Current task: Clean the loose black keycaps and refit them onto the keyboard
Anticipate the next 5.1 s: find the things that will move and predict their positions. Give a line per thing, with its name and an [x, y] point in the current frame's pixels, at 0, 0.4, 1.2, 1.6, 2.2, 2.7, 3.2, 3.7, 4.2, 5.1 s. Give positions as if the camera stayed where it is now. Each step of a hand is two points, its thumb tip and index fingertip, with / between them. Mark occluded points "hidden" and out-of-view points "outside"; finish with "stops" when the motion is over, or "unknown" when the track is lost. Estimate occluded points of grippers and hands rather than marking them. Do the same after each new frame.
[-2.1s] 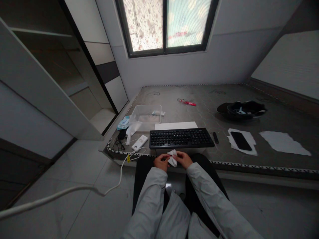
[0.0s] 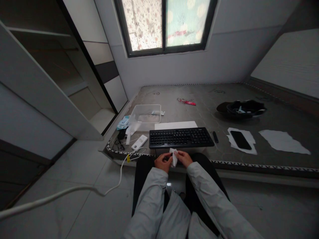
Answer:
white cleaning wipe: [174, 157] [173, 157] [173, 158] [175, 158] [178, 158] [179, 155] [178, 156] [178, 156] [177, 139] hidden
black keycap: hidden hidden hidden hidden [171, 152] [172, 153] [172, 154] [172, 156] [173, 140] [171, 135]
left hand: [172, 157]/[171, 153] [172, 158]/[170, 155] [172, 158]/[172, 155] [174, 159]/[172, 155] [171, 154]/[169, 150] [170, 154]/[171, 150] [172, 154]/[170, 154] [171, 154]/[171, 154] [166, 154]/[169, 156] [164, 155]/[167, 157]
right hand: [174, 153]/[172, 154] [173, 155]/[172, 155] [172, 157]/[171, 154] [174, 155]/[173, 153] [178, 153]/[175, 151] [175, 155]/[173, 151] [174, 157]/[172, 153] [173, 157]/[173, 156] [174, 140]/[175, 139] [171, 135]/[172, 135]

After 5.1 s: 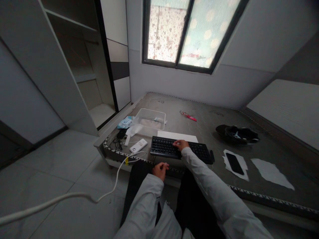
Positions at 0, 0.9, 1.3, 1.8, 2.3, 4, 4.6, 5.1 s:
white cleaning wipe: hidden hidden hidden [188, 161] [184, 169] hidden [174, 156] [176, 161]
black keycap: hidden hidden hidden hidden hidden [183, 130] [175, 154] hidden
left hand: [166, 163]/[168, 166] [168, 164]/[169, 167] [168, 164]/[169, 167] [173, 164]/[175, 165] [179, 165]/[178, 164] unknown
right hand: [174, 145]/[174, 144] [173, 146]/[174, 145] [174, 145]/[175, 144] [189, 161]/[185, 150] [187, 161]/[181, 157] [184, 131]/[185, 131] [179, 155]/[178, 155] [179, 164]/[175, 160]

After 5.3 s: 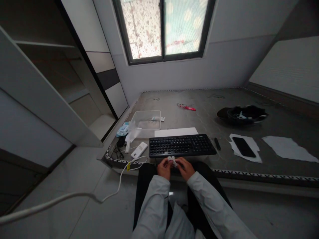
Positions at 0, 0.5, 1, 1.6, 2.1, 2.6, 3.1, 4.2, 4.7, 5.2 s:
white cleaning wipe: [171, 161] [171, 159] [170, 158] [173, 160] [172, 161] [172, 161] [171, 161] [171, 160] [168, 159] [166, 158]
left hand: [172, 161]/[171, 158] [172, 159]/[171, 157] [170, 158]/[170, 157] [174, 161]/[175, 162] [173, 162]/[173, 160] [173, 163]/[173, 160] [171, 163]/[171, 161] [171, 162]/[170, 158] [167, 160]/[166, 160] [164, 159]/[163, 159]
right hand: [177, 164]/[173, 162] [176, 162]/[174, 154] [173, 165]/[171, 157] [173, 163]/[172, 162] [172, 164]/[172, 161] [173, 164]/[174, 164] [174, 164]/[172, 158] [175, 162]/[173, 159] [178, 158]/[177, 155] [176, 156]/[177, 153]

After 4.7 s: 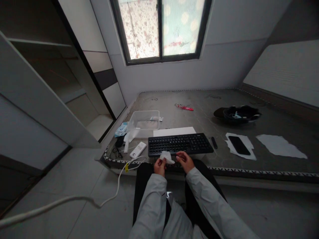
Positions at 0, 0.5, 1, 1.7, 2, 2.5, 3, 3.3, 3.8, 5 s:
black keycap: [176, 154] [175, 153] [168, 142] [167, 143] [168, 142] [167, 142] [167, 143] [167, 142] [167, 143] hidden
right hand: [177, 157]/[176, 154] [175, 154]/[176, 152] [168, 142]/[168, 141] [167, 143]/[168, 142] [167, 143]/[169, 142] [167, 143]/[169, 142] [167, 143]/[169, 142] [167, 143]/[169, 142] [166, 143]/[169, 142] [169, 151]/[169, 151]

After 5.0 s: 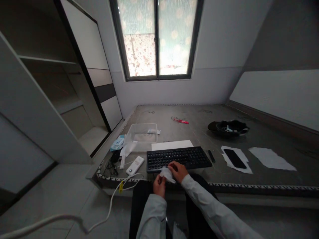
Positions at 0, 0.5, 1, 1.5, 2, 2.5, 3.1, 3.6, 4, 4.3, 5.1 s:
white cleaning wipe: [167, 175] [174, 176] [176, 177] [176, 172] [172, 179] [174, 172] [176, 169] [175, 167] [175, 166] [174, 165] [176, 172]
black keycap: hidden hidden hidden hidden hidden hidden hidden [175, 140] [176, 141] [175, 135] [177, 176]
left hand: [166, 176]/[165, 174] [166, 174]/[171, 176] [171, 177]/[172, 179] [166, 175]/[166, 176] [169, 176]/[170, 176] [173, 172]/[173, 171] [175, 167]/[175, 169] unknown
right hand: [169, 166]/[169, 166] [178, 176]/[179, 178] [179, 174]/[180, 171] [183, 171]/[181, 170] [178, 177]/[177, 176] [177, 176]/[176, 174] [189, 140]/[189, 143] [176, 140]/[176, 139] [177, 140]/[177, 140] [176, 135]/[176, 135] [179, 178]/[179, 178]

